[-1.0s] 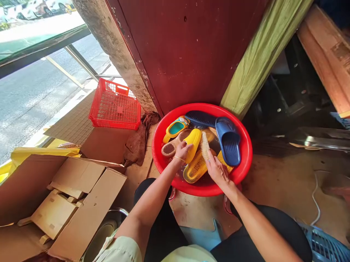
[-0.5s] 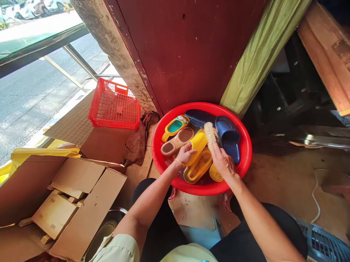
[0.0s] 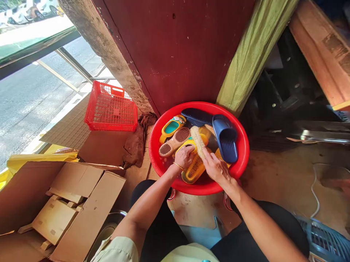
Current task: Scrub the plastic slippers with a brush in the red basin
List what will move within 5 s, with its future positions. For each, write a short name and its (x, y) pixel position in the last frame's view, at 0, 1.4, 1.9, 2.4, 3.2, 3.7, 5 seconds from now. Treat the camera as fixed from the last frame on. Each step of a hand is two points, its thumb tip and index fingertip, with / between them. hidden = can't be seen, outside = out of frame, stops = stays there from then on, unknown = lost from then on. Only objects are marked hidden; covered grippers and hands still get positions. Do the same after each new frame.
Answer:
scrub brush: (199, 143) (205, 135) (206, 136) (209, 141) (201, 139) (201, 139) (202, 146)
plain yellow clog slipper: (194, 144) (192, 149) (192, 148) (187, 146) (189, 147) (184, 141) (185, 143)
left hand: (193, 154)/(195, 156) (187, 140)/(193, 145) (184, 139)/(193, 144) (182, 139)/(188, 141) (182, 138)/(191, 141) (181, 137)/(182, 139) (185, 143)/(183, 144)
right hand: (206, 157)/(205, 145) (206, 154)/(206, 143) (210, 153)/(211, 141) (212, 153)/(211, 144) (206, 157)/(205, 145) stops

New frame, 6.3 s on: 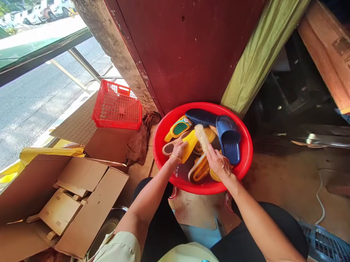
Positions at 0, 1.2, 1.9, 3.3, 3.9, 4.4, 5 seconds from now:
scrub brush: (203, 140) (204, 142) (196, 142) (214, 155) (213, 155) (210, 160) (211, 160)
plain yellow clog slipper: (188, 145) (191, 150) (192, 154) (182, 147) stops
left hand: (188, 141)/(189, 143) (187, 145)/(187, 146) (188, 151)/(189, 148) (195, 180)/(192, 173) (194, 179)/(190, 170) (197, 177)/(189, 173) (194, 177)/(189, 173)
right hand: (208, 156)/(207, 144) (208, 152)/(207, 142) (208, 156)/(205, 145) (219, 176)/(218, 162) (220, 176)/(219, 164) (216, 179)/(214, 166) (216, 180)/(218, 166)

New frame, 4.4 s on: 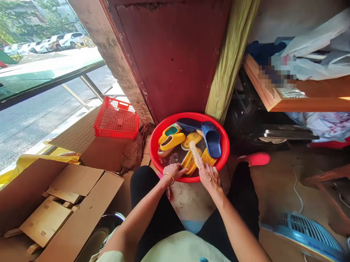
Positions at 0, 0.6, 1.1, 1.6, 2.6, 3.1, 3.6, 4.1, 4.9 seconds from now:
scrub brush: (196, 154) (197, 154) (201, 156) (183, 155) (184, 158) (204, 149) (205, 150) (202, 151) (187, 153)
yellow slipper with blue insole: (190, 162) (188, 162) (187, 152) (187, 152) (188, 154) (190, 153) (191, 154) (193, 164) (188, 149)
left hand: (187, 170)/(180, 169) (184, 172)/(180, 169) (180, 150)/(182, 152) (175, 149)/(180, 152) (176, 150)/(182, 153) (185, 156)/(186, 152) (184, 163)/(188, 155) (190, 160)/(189, 164) (184, 159)/(183, 150)
right hand: (202, 170)/(199, 159) (202, 170)/(202, 158) (204, 171)/(206, 158) (190, 167)/(188, 156) (193, 172)/(187, 160) (205, 157)/(205, 149) (205, 159)/(205, 152) (202, 162)/(204, 152) (195, 167)/(194, 158)

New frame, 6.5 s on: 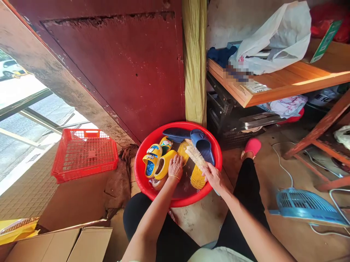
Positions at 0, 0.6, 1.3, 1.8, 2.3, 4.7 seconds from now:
scrub brush: (196, 157) (198, 157) (196, 162) (193, 158) (181, 182) (183, 160)
yellow slipper with blue insole: (184, 151) (182, 158) (182, 169) (180, 163) (180, 163) (182, 158)
left hand: (180, 167)/(182, 157) (176, 164)/(175, 161) (177, 173)/(176, 168) (177, 171)/(175, 164) stops
right hand: (203, 167)/(201, 166) (205, 164)/(203, 162) (197, 172)/(198, 161) (192, 172)/(193, 162) (186, 197)/(186, 182) (190, 176)/(188, 164)

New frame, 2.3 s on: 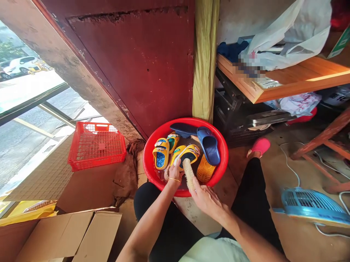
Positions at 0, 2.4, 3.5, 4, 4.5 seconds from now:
scrub brush: (189, 173) (191, 153) (208, 151) (213, 150) (212, 149)
yellow slipper with blue insole: (188, 156) (190, 152) (159, 144) (169, 153) (169, 153)
left hand: (181, 158)/(181, 157) (181, 160)/(183, 156) (155, 154)/(151, 148) (198, 171)/(196, 161) (198, 170)/(194, 162)
right hand: (193, 187)/(193, 174) (198, 168)/(195, 157) (209, 165)/(211, 155) stops

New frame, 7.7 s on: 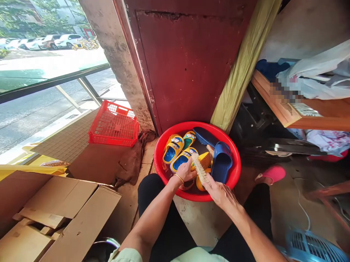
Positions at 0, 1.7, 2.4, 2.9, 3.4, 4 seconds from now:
scrub brush: (200, 170) (208, 156) (211, 154) (203, 167) (192, 172) (212, 176)
yellow cartoon slipper with ridged sole: (201, 162) (194, 161) (196, 163) (197, 160) (188, 153) (182, 147)
left hand: (196, 172)/(194, 157) (192, 158)/(200, 161) (197, 162)/(200, 160) (196, 159)/(197, 155) (187, 154)/(192, 154) (178, 146)/(177, 143)
right hand: (207, 182)/(206, 172) (209, 174)/(211, 165) (212, 170)/(212, 162) (205, 175)/(203, 164) (200, 190)/(197, 176) (217, 194)/(214, 185)

